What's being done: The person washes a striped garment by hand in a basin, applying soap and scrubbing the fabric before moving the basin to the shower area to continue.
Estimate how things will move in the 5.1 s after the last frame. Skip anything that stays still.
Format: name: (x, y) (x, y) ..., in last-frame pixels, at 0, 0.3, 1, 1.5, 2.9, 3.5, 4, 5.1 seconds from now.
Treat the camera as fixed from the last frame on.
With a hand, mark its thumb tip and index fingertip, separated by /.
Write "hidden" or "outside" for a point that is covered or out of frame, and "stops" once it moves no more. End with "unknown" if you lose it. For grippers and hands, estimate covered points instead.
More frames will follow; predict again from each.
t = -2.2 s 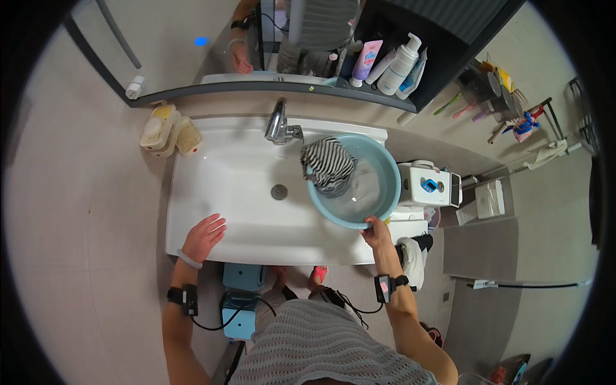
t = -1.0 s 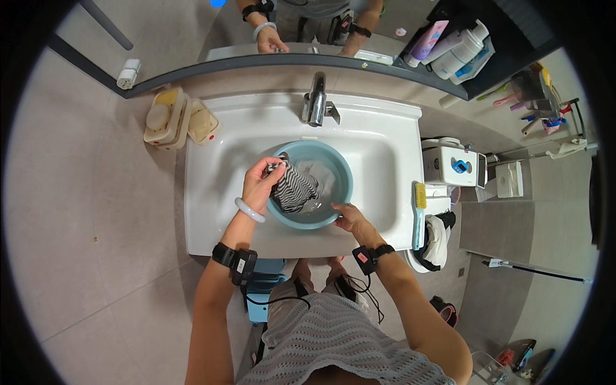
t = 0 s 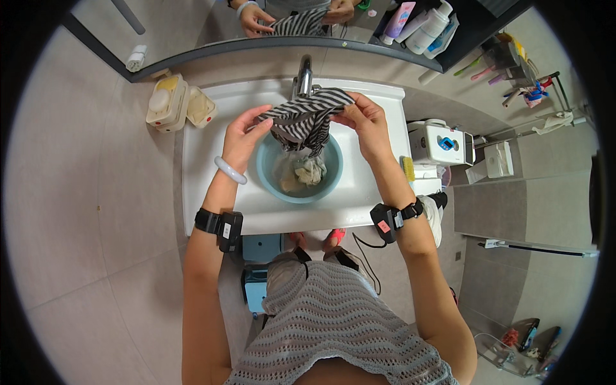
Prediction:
black and white striped garment: (304, 118) (306, 138) (291, 160) (297, 161) (290, 163) (290, 166) (291, 160) (255, 163)
left hand: (272, 122)/(271, 108) (276, 143)/(279, 134) (297, 191)/(292, 167) (286, 166)/(283, 165) (286, 163)/(293, 158) (275, 159)/(283, 158) (271, 154)/(277, 159) (235, 164)/(239, 149)
right hand: (347, 104)/(336, 95) (338, 130)/(330, 124) (305, 177)/(297, 164) (307, 164)/(302, 157) (287, 165)/(293, 151) (287, 153)/(285, 158) (303, 141)/(299, 148) (339, 108)/(345, 95)

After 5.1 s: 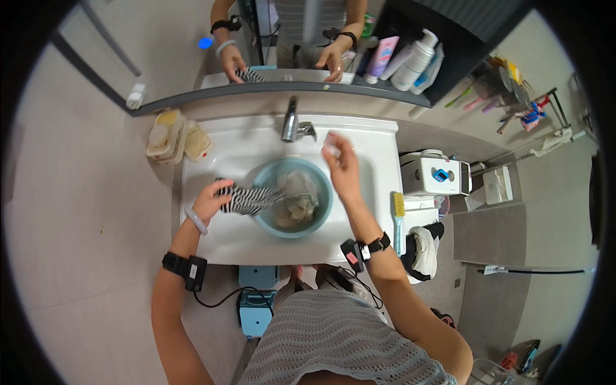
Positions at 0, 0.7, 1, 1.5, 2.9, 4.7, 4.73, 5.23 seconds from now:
black and white striped garment: (247, 200) (298, 212) (298, 212) (298, 212) (283, 202) (280, 197) (285, 201) (295, 207)
mirrored cabinet door: (217, 46) outside (184, 28) (75, 149) (88, 225) stops
left hand: (229, 200)/(234, 185) (297, 165)/(293, 157) (300, 166)/(305, 151) (248, 253)/(249, 240) (181, 272)/(182, 252) (279, 199)/(274, 192) (285, 200)/(280, 192) (281, 195)/(286, 190)
right hand: (324, 150)/(331, 136) (328, 96)/(348, 70) (337, 148)/(339, 125) (291, 221)/(279, 214) (297, 209)/(294, 208) (302, 207)/(294, 201) (302, 207)/(294, 202) (324, 211)/(317, 209)

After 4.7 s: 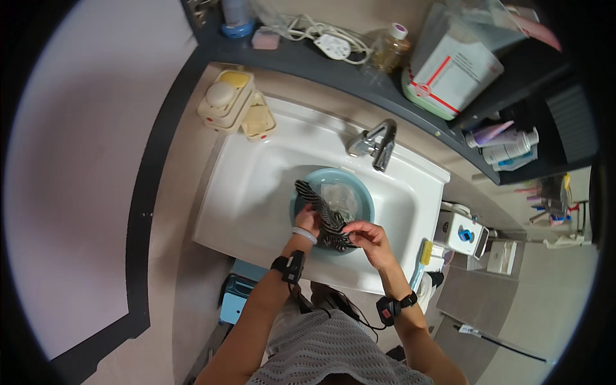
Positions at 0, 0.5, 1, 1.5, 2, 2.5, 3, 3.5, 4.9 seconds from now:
black and white striped garment: (324, 218) (332, 227) (291, 221) (292, 221) (289, 220) (307, 215) (324, 203) (326, 204) (314, 213)
cream rectangular soap bar: (257, 118) (257, 118) (257, 118) (257, 116) (305, 150) (338, 211) (326, 204) (335, 202) hidden
left hand: (316, 212)/(314, 202) (316, 207)/(323, 204) (275, 210)/(287, 203) (273, 215)/(284, 206) (271, 216)/(282, 208) (299, 208)/(313, 204) (300, 196)/(321, 187) (303, 195)/(324, 183) (306, 208)/(314, 210)
right hand: (352, 238)/(347, 231) (364, 245)/(359, 240) (265, 139)/(263, 127) (258, 124)/(264, 106) (310, 150)/(308, 146) (337, 211)/(337, 209) (338, 224)/(334, 214) (354, 202)/(335, 195) (316, 222)/(307, 222)

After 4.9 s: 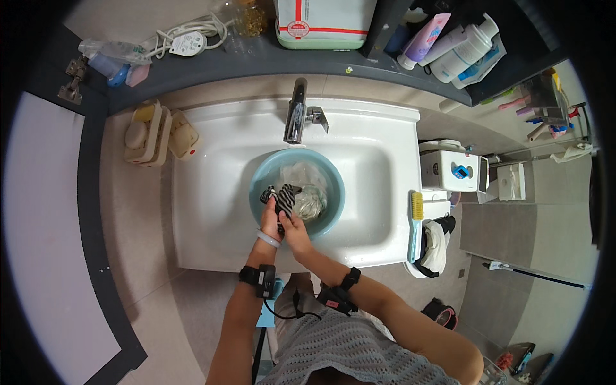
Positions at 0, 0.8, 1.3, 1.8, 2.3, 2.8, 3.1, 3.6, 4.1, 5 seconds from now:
black and white striped garment: (281, 201) (297, 200) (295, 201) (297, 199) (296, 200) (293, 196) (301, 191) (297, 195) (292, 194) (298, 192)
left hand: (273, 198)/(284, 197) (291, 209)/(296, 205) (288, 202)/(298, 203) (294, 207)/(301, 210) (292, 207)/(298, 207) (285, 203)/(290, 201) (293, 210)/(298, 204) (285, 204)/(295, 198) (285, 198)/(293, 195) (293, 195)/(297, 193)
right hand: (285, 210)/(279, 211) (301, 205)/(296, 203) (302, 207)/(295, 207) (304, 207)/(295, 208) (302, 207)/(295, 207) (294, 206)/(289, 205) (303, 195)/(301, 192) (295, 206)/(298, 196) (293, 208)/(294, 196) (304, 189)/(295, 188)

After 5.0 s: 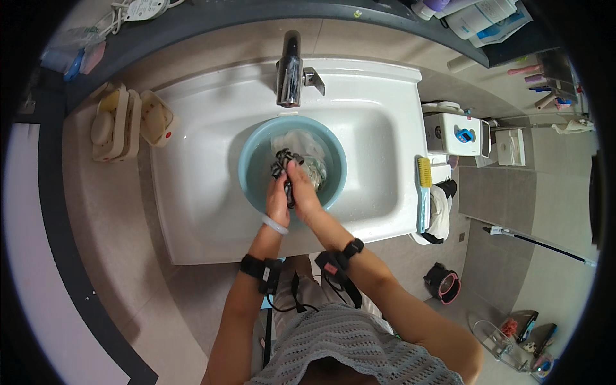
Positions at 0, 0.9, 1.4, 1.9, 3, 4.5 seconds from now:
black and white striped garment: (287, 167) (290, 163) (285, 166) (277, 188) (282, 176) (254, 191)
left hand: (281, 172)/(285, 168) (284, 164)/(297, 159) (279, 162)/(291, 158) (278, 180)/(278, 172) (270, 162)/(287, 156) (250, 194)/(255, 183)
right hand: (293, 163)/(282, 164) (297, 169)/(293, 156) (292, 164)/(288, 153) (296, 179)/(277, 181) (280, 167)/(287, 159) (329, 193)/(328, 185)

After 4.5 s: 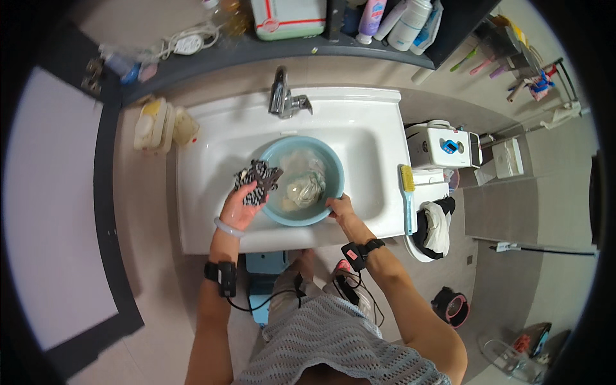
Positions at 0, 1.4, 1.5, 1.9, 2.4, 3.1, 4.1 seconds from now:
light blue plastic basin: (299, 181) (404, 284) (408, 286) (410, 289) (414, 296) (388, 285) (441, 315)
black and white striped garment: (257, 181) (409, 303) (413, 303) (423, 293) (420, 285) (397, 276) (447, 313)
left hand: (254, 182)/(259, 176) (415, 304)/(418, 291) (418, 304)/(421, 291) (423, 293)/(426, 286) (420, 285)/(420, 283) (397, 274)/(396, 275) (448, 312)/(446, 311)
right hand: (326, 200)/(326, 194) (419, 317)/(420, 310) (419, 319)/(420, 312) (414, 316)/(416, 309) (402, 321)/(404, 315) (369, 299)/(370, 297) (420, 325)/(419, 324)

